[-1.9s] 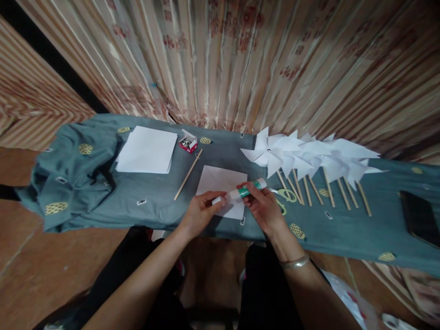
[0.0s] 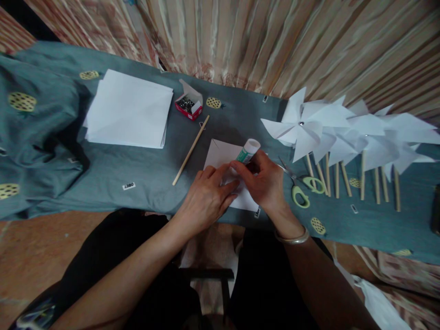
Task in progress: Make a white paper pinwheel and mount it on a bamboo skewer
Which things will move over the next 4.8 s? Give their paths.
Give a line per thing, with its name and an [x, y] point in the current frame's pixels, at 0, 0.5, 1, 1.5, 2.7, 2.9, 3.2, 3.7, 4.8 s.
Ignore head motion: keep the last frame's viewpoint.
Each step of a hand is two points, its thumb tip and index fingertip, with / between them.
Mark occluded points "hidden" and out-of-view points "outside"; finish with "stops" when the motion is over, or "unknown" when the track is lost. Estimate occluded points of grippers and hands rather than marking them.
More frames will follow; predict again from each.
right hand: [231, 163]/[241, 165] [228, 166]/[238, 168] [227, 169]/[237, 171] [229, 171]/[238, 172] [237, 170]/[245, 171] [237, 169]/[245, 170] [237, 167]/[246, 168] [232, 167]/[240, 168] [232, 172]/[241, 174]

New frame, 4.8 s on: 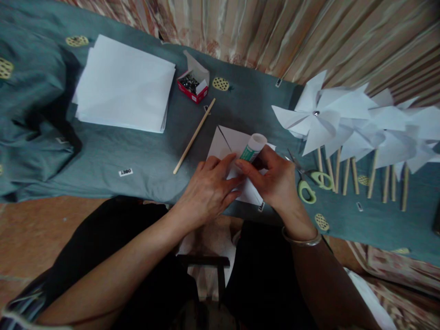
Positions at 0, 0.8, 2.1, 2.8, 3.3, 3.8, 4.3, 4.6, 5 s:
green and white glue stick: [252, 149] [268, 151] [238, 170] [167, 145] [160, 148] stops
white glue stick cap: hidden [218, 166] hidden hidden [137, 156] stops
left hand: [238, 192]/[245, 178] [224, 174]/[226, 132] [229, 184]/[236, 160] [183, 169]/[178, 140] [239, 200]/[243, 192] [236, 191]/[241, 180] [235, 194]/[245, 184] [236, 193]/[243, 184] [237, 192]/[247, 183]
right hand: [238, 162]/[247, 164] [271, 147]/[258, 148] [228, 180]/[230, 175] [253, 205]/[250, 184] [254, 205]/[253, 184] [256, 185]/[255, 177] [253, 183]/[245, 181] stops

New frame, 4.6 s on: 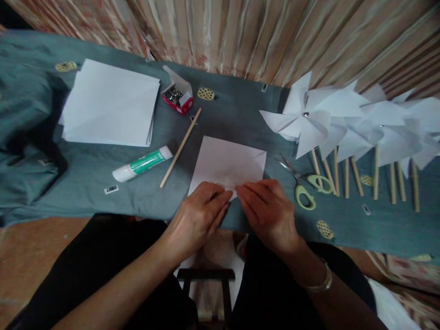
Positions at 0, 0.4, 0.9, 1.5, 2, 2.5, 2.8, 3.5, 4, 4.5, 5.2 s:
white paper square with diagonal cuts: [228, 171] [228, 171] [227, 170] [228, 170] [227, 170] [227, 171] [225, 172] [223, 182] [224, 179] [223, 178] [215, 181]
left hand: [226, 205]/[234, 194] [226, 204]/[237, 193] [227, 203]/[238, 193] [228, 203]/[233, 192] [228, 203]/[233, 196] [227, 204]/[235, 195] [211, 196]/[225, 186] [214, 207]/[226, 199] [231, 226]/[237, 210] [218, 221]/[224, 213] [217, 231]/[225, 214]
right hand: [241, 197]/[231, 189] [242, 196]/[232, 190] [244, 194]/[229, 182] [239, 190]/[224, 180] [239, 190]/[220, 179] [257, 155]/[247, 135] [258, 161]/[249, 149] [267, 193]/[258, 181] [259, 199]/[251, 182] [266, 201]/[244, 188] [239, 203]/[232, 197]

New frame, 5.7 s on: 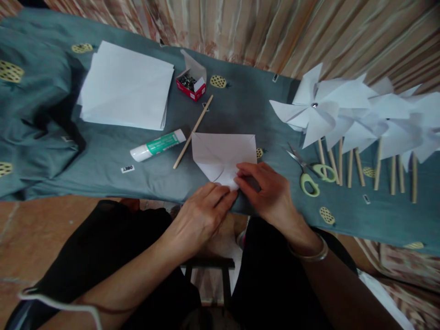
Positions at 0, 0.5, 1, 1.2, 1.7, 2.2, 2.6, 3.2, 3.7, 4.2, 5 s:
left hand: [230, 208]/[238, 194] [230, 206]/[236, 192] [230, 207]/[237, 193] [229, 208]/[237, 194] [229, 208]/[238, 195] [229, 208]/[237, 198] [229, 207]/[238, 199] [230, 206]/[234, 197] [230, 205]/[236, 197] [229, 200]/[235, 193] [227, 201]/[231, 187]
right hand: [237, 178]/[234, 170] [235, 176]/[230, 170] [235, 177]/[231, 169] [235, 178]/[230, 170] [234, 178]/[229, 170] [233, 180]/[225, 174] [233, 177]/[226, 180] [237, 180]/[222, 175] [237, 179]/[217, 170] [255, 149]/[248, 127] [262, 172]/[249, 157]

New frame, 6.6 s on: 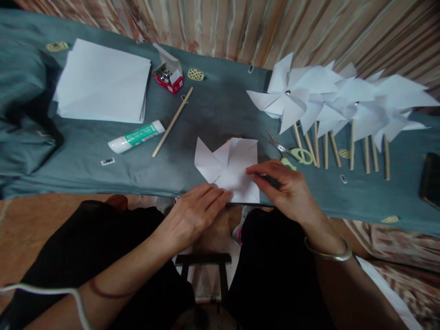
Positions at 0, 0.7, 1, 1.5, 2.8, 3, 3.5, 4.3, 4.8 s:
left hand: [219, 205]/[231, 196] [222, 202]/[232, 194] [222, 203]/[239, 187] [222, 200]/[236, 190] [225, 199]/[238, 189] [227, 200]/[237, 189] [227, 199]/[237, 189] [227, 200]/[235, 193] [228, 200]/[234, 193]
right hand: [254, 179]/[244, 173] [245, 189]/[242, 188] [240, 184]/[239, 177] [243, 183]/[234, 180] [242, 181]/[225, 177] [241, 181]/[225, 176] [238, 182]/[222, 177] [246, 179]/[230, 171] [237, 178]/[222, 174]

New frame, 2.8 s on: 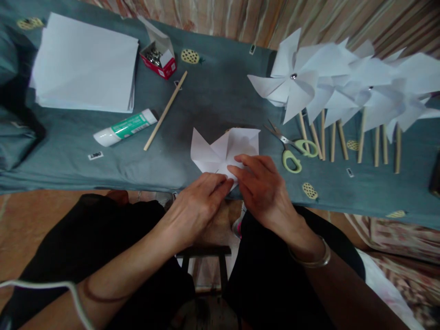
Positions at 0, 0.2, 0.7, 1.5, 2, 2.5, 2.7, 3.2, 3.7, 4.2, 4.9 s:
white paper square with diagonal cuts: [226, 160] [226, 161] [225, 161] [225, 160] [224, 160] [227, 161] [223, 158] [223, 162] [223, 158] [224, 156] [220, 154]
left hand: [222, 196]/[236, 185] [224, 196]/[235, 184] [224, 196]/[235, 185] [225, 196]/[233, 189] [226, 197]/[232, 188] [222, 196]/[232, 187] [205, 186]/[219, 177] [220, 196]/[223, 178] [213, 191]/[220, 185] [224, 191]/[228, 184] [219, 193]/[236, 175]
right hand: [241, 176]/[223, 172] [239, 176]/[222, 171] [236, 177]/[219, 172] [245, 174]/[228, 166] [236, 173]/[220, 169] [252, 140]/[237, 118] [249, 141]/[234, 124] [260, 155]/[256, 143] [263, 167]/[248, 158] [258, 174]/[241, 170] [240, 168]/[235, 158]

